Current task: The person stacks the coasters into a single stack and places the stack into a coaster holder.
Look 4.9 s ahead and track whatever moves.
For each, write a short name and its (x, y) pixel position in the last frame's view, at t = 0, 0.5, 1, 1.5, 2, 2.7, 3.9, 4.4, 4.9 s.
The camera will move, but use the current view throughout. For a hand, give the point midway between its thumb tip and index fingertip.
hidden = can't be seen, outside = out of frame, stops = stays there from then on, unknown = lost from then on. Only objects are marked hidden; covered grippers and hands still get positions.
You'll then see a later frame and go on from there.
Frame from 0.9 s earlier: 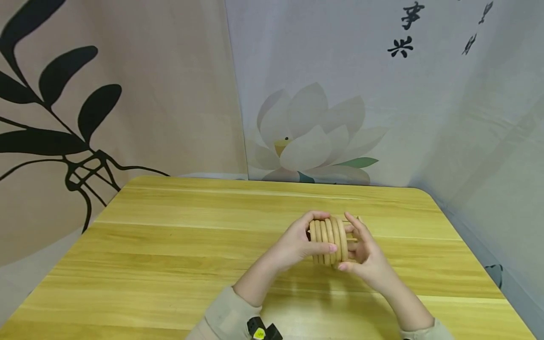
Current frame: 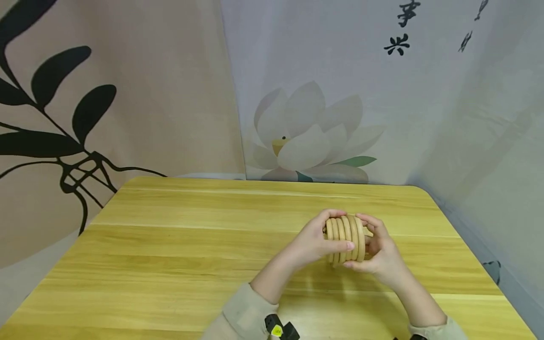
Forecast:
stack of round wooden coasters: (345, 239) (352, 234) (353, 233) (354, 230) (356, 226) (354, 226) (354, 231) (353, 232) (351, 235)
left hand: (343, 227) (351, 222) (353, 221) (356, 217) (358, 214) (356, 213) (355, 218) stops
right hand: (346, 239) (352, 234) (352, 232) (352, 230) (353, 226) (351, 225) (350, 231) stops

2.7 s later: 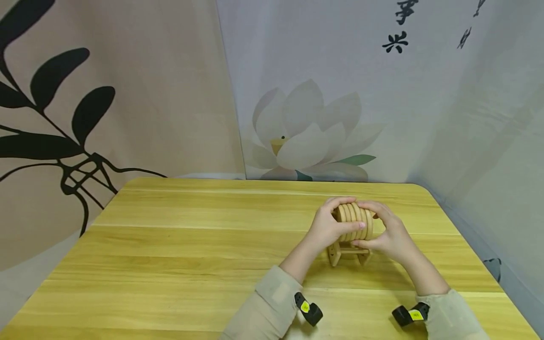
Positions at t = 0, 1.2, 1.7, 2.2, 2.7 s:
stack of round wooden coasters: (354, 224) (354, 229) (353, 230) (351, 233) (349, 234)

